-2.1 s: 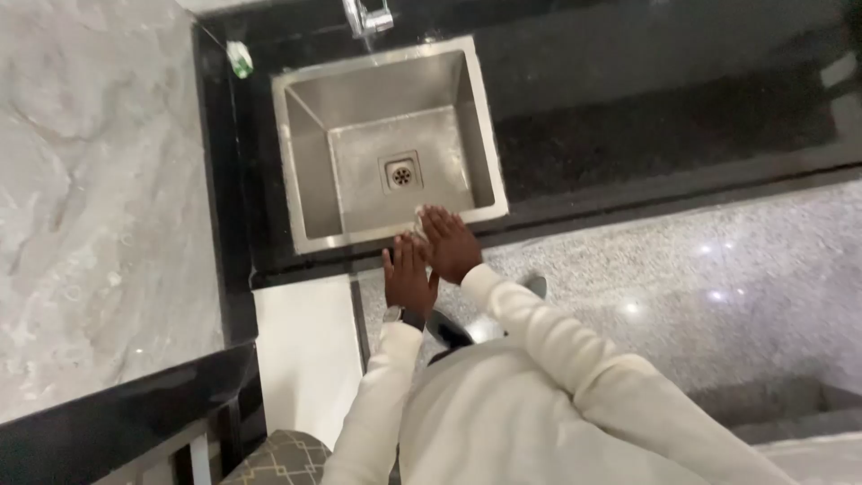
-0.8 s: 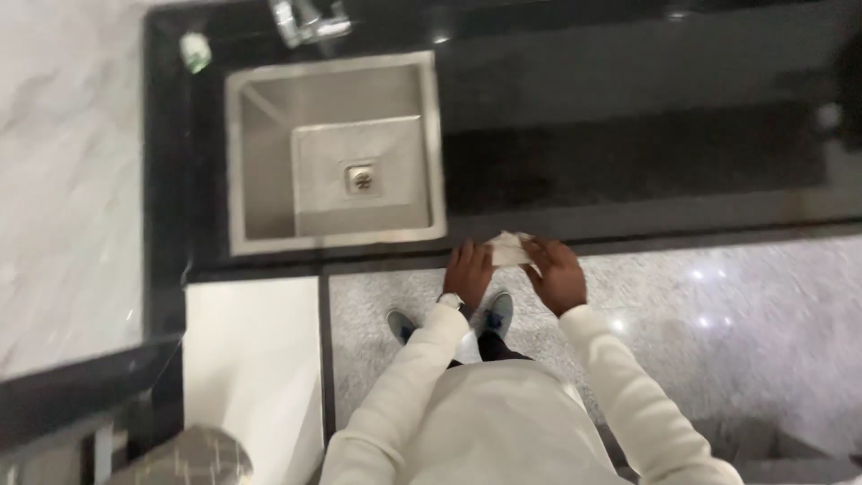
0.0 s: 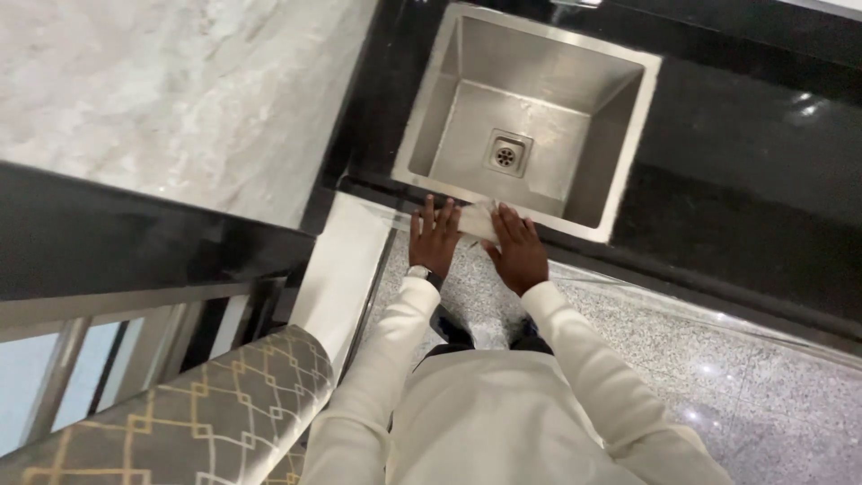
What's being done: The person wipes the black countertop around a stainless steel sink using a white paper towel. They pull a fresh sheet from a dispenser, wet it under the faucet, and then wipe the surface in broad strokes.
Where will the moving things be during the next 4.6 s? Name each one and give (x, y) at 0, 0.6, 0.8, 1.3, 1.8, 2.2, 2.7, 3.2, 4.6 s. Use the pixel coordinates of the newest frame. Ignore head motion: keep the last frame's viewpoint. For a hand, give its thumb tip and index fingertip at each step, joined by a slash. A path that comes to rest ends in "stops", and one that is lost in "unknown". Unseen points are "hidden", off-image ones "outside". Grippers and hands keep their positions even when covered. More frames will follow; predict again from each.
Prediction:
white paper towel: (477, 221) (394, 197) (393, 186) (392, 174) (411, 171) (410, 166) (409, 166) (399, 107) (420, 160)
left hand: (462, 231)/(458, 205) (386, 205)/(360, 172) (396, 207)/(368, 177) (411, 192)/(377, 161) (408, 194)/(379, 158) (412, 195)/(386, 157) (411, 196)/(386, 157) (407, 190)/(389, 150) (412, 195)/(401, 169)
right hand: (486, 245)/(498, 210) (395, 216)/(410, 173) (393, 192)/(407, 152) (401, 194)/(393, 162) (433, 180)/(429, 172) (424, 185)/(416, 179) (436, 158)/(422, 143) (430, 123)/(409, 100) (456, 152)/(448, 143)

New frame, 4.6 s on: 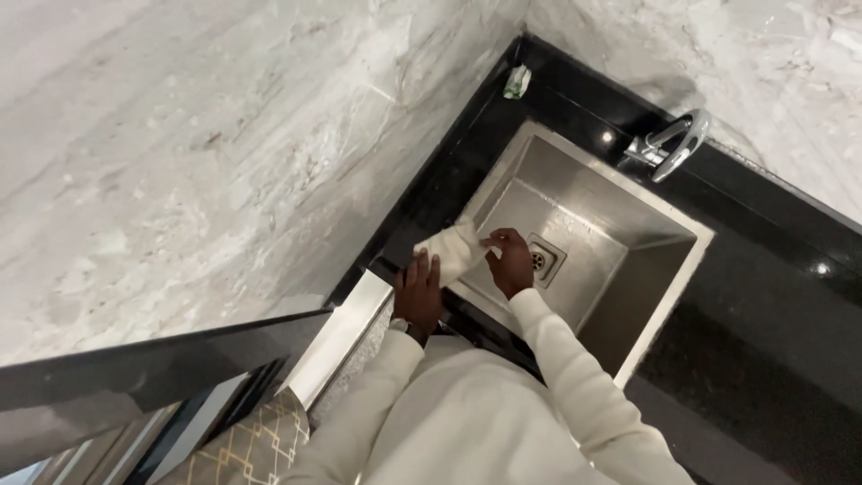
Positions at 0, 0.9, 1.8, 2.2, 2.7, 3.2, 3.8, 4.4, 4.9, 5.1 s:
white paper towel: (453, 251) (443, 193) (538, 219) (591, 259) (680, 282) (745, 258) (708, 263) (627, 331) (621, 319) (631, 309)
chrome faucet handle: (656, 156) (656, 156) (656, 156) (656, 156) (656, 156) (656, 156) (656, 156) (656, 156) (732, 324) (744, 314)
left hand: (433, 279)/(432, 253) (442, 251)/(429, 210) (520, 278)/(518, 231) (559, 295)/(588, 252) (617, 309)/(667, 282) (704, 297)/(732, 254) (685, 312)/(708, 266) (636, 307)/(631, 297) (624, 299)/(627, 294) (636, 286)/(630, 285)
right hand: (487, 254)/(483, 244) (474, 205)/(475, 180) (533, 245)/(538, 218) (578, 284)/(608, 261) (658, 292)/(693, 292) (729, 260)/(761, 262) (702, 270)/(718, 258) (665, 322)/(645, 306) (715, 291)/(713, 279) (719, 285)/(714, 270)

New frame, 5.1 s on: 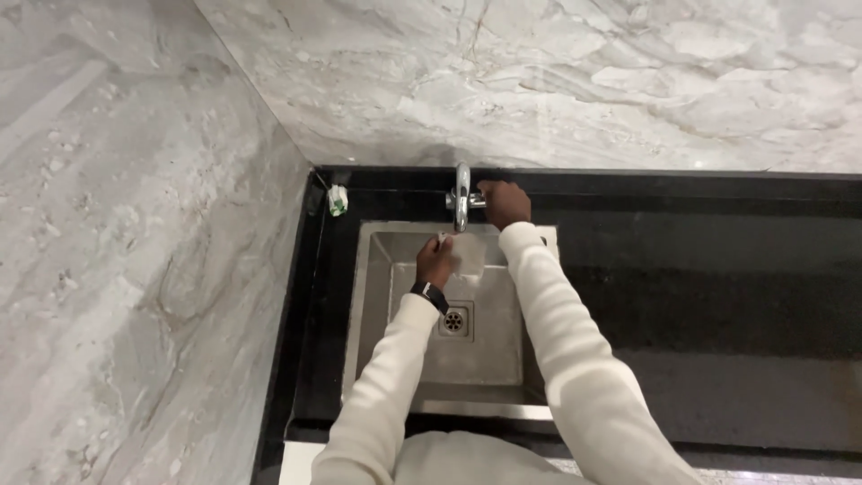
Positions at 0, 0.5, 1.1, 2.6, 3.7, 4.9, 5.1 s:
white paper towel: (466, 255) (465, 224) (455, 217) (467, 253) (466, 256) (475, 282) (475, 281)
chrome faucet handle: (480, 199) (469, 127) stops
left hand: (451, 237)/(453, 239) (453, 201)/(452, 209) (445, 199)/(447, 198) (469, 237)/(470, 257) (476, 250)/(469, 276) (477, 278)/(469, 303) (478, 279)/(466, 304)
right hand: (486, 191)/(477, 185) (484, 191)/(484, 183) (454, 194)/(453, 200) (475, 268)/(459, 229) (479, 270)/(485, 277) (475, 292)/(483, 290) (472, 293)/(481, 294)

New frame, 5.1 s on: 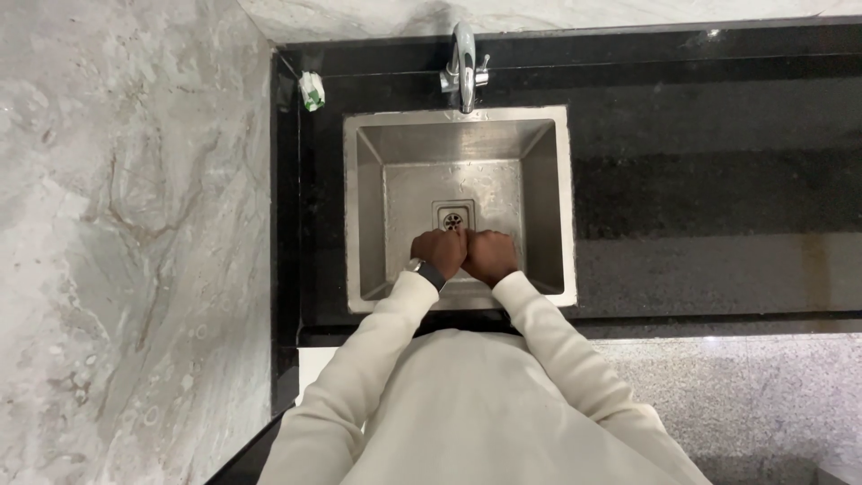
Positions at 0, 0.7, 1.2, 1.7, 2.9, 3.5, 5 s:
white paper towel: (459, 229) (459, 223) (459, 227) (492, 211) (483, 255) (537, 304) (578, 289)
left hand: (463, 228)/(451, 255) (449, 226)/(449, 226) (458, 243)/(450, 228) (437, 232)/(430, 219) (467, 251)/(475, 239) (497, 320)/(505, 317) (550, 285)/(541, 278)
right hand: (458, 245)/(467, 243) (464, 234)/(466, 228) (471, 236)/(473, 226) (496, 219)/(502, 211) (491, 259)/(484, 248) (556, 320)/(552, 310) (609, 294)/(613, 279)

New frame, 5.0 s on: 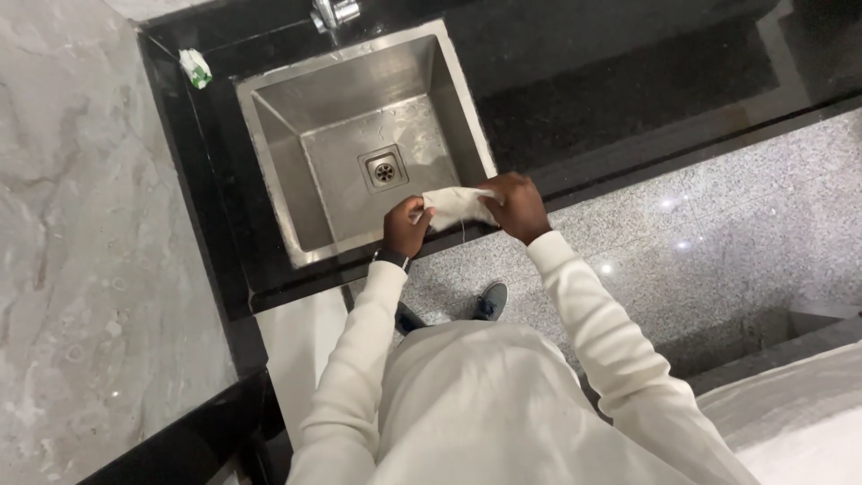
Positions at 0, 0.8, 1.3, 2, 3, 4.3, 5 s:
white paper towel: (458, 206) (459, 212) (452, 237) (440, 239) (459, 220) (486, 194) (496, 161)
left hand: (435, 210)/(427, 206) (428, 212)/(425, 204) (417, 244)/(422, 240) (414, 237)/(422, 225) (443, 245)/(437, 223) (488, 226)/(477, 190) (511, 173)/(477, 149)
right hand: (481, 202)/(482, 186) (489, 203)/(480, 191) (483, 244)/(468, 237) (460, 240)/(447, 223) (463, 236)/(444, 220) (503, 200)/(488, 182) (515, 170)/(496, 153)

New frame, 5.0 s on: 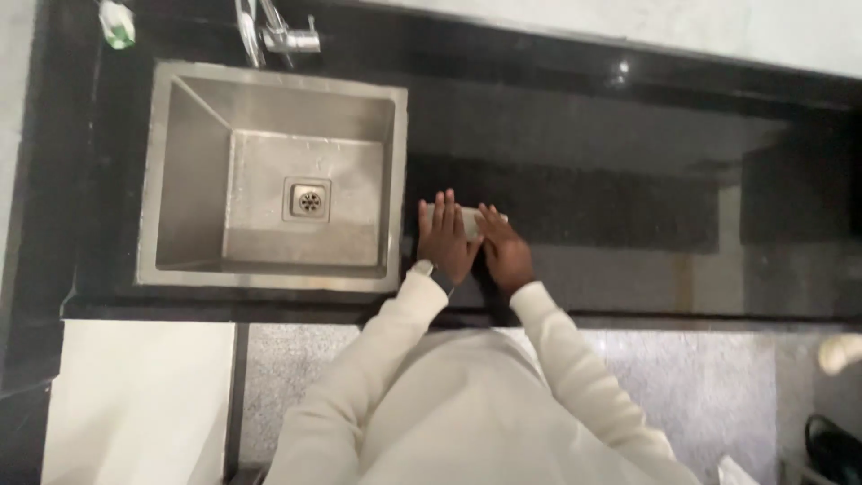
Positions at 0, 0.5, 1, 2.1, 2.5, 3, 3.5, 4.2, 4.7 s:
white paper towel: (469, 221) (476, 192) (503, 93) (586, 189) (641, 193) (660, 65) (482, 55) (667, 7) (597, 205)
left hand: (479, 236)/(454, 203) (477, 235)/(464, 192) (506, 143)/(493, 93) (569, 251)/(572, 192) (618, 231)/(629, 183) (632, 125)/(643, 69) (485, 135)/(466, 70) (643, 87)/(653, 10) (576, 259)/(575, 203)
right hand: (483, 235)/(471, 214) (468, 196)/(498, 180) (500, 99)/(525, 74) (579, 202)/(608, 178) (628, 195)/(662, 191) (652, 60)/(699, 52) (473, 60)/(511, 22) (653, 15)/outside (586, 205)/(630, 183)

